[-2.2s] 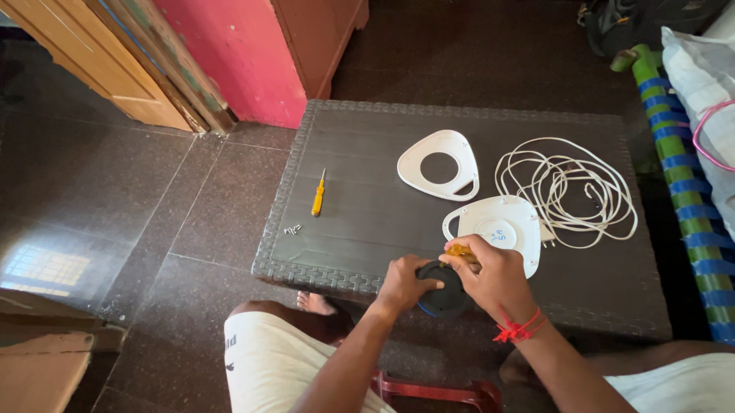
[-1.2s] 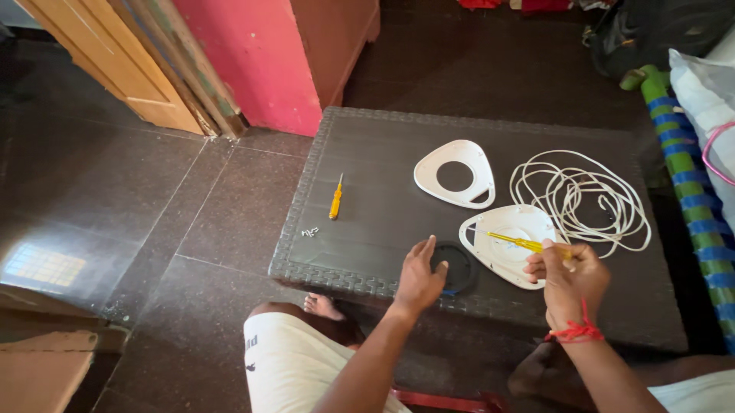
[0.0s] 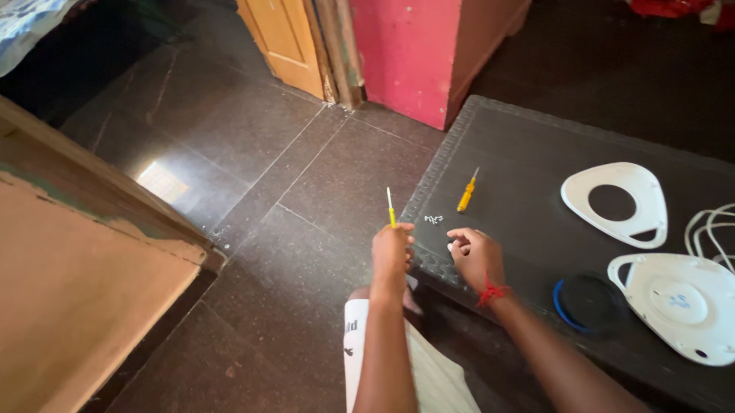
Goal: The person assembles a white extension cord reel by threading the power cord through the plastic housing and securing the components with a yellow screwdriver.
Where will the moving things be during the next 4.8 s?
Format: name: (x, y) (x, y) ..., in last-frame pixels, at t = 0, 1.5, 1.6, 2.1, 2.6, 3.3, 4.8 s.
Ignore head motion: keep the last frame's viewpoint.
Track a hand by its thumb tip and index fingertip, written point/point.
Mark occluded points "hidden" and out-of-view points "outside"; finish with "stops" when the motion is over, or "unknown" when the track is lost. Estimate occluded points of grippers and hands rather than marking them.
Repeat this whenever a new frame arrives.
black round disc with blue rim: (586, 303) (586, 303) (586, 303) (600, 329) (601, 337) (614, 343) (625, 351)
yellow screwdriver: (393, 218) (506, 255) (521, 262) (549, 290) (559, 295) (567, 301) (579, 317)
left hand: (400, 231)/(409, 226) (514, 268)/(501, 269) (537, 286)/(520, 283) (571, 330)/(545, 307) (571, 344)/(546, 314) (578, 354)/(554, 318) (590, 334)/(570, 337)
right hand: (451, 244)/(451, 234) (630, 360)/(633, 360) (657, 383)/(654, 383) (612, 364)/(600, 363) (629, 360)/(613, 357) (620, 368)/(624, 363) (631, 366)/(629, 358)

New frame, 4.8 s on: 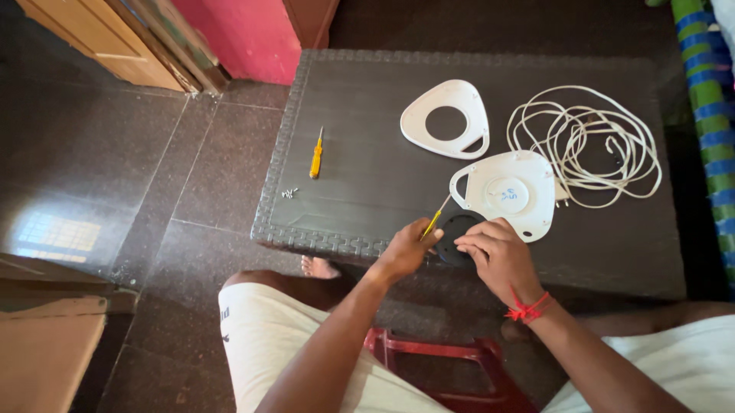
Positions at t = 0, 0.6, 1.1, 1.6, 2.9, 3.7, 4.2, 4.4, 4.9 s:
yellow screwdriver: (434, 220) (437, 223) (438, 225) (438, 225) (419, 197) (492, 240) (522, 237) (523, 232) (501, 231)
left hand: (443, 232)/(433, 240) (442, 235)/(434, 240) (444, 237)/(434, 243) (445, 237)/(433, 243) (419, 206)/(420, 213) (412, 222)/(408, 210) (435, 239)/(423, 228) (437, 236)/(427, 228) (436, 234)/(438, 213)
right hand: (464, 248)/(460, 243) (450, 255)/(449, 251) (454, 258)/(450, 253) (453, 259)/(450, 251) (448, 268)/(443, 243) (478, 244)/(482, 237) (518, 228)/(518, 214) (521, 228)/(542, 196) (502, 227)/(515, 199)

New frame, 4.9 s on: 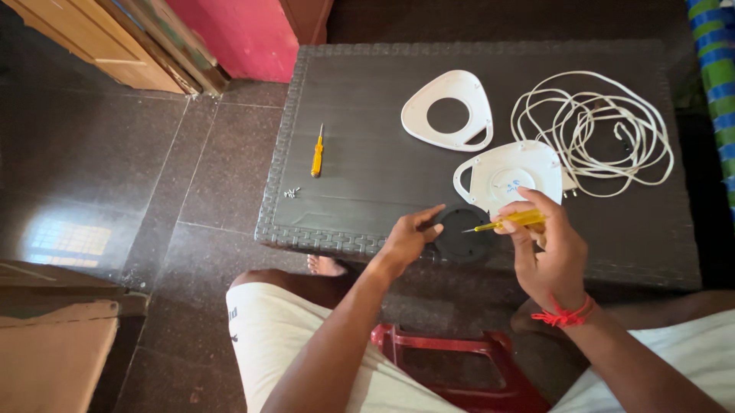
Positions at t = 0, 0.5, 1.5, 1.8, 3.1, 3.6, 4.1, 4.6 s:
yellow screwdriver: (508, 223) (475, 234) (463, 238) (463, 244) (500, 226) (499, 223) (497, 220) (540, 210)
left hand: (441, 228)/(443, 206) (442, 226)/(445, 208) (441, 225)/(446, 209) (441, 226)/(445, 208) (466, 236)/(460, 222) (463, 231)/(461, 222) (463, 233)/(455, 217) (450, 231)/(451, 207)
right hand: (509, 219)/(521, 189) (469, 237)/(474, 210) (459, 246)/(461, 216) (448, 249)/(455, 217) (474, 237)/(483, 230) (474, 231)/(480, 237) (477, 233)/(476, 222) (536, 201)/(529, 191)

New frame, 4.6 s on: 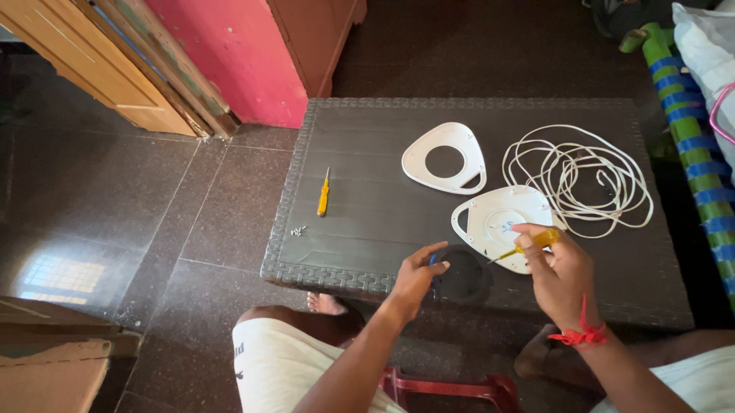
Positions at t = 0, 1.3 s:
yellow screwdriver: (527, 245) (484, 255)
right hand: (523, 237)/(516, 228) (481, 257)/(479, 233)

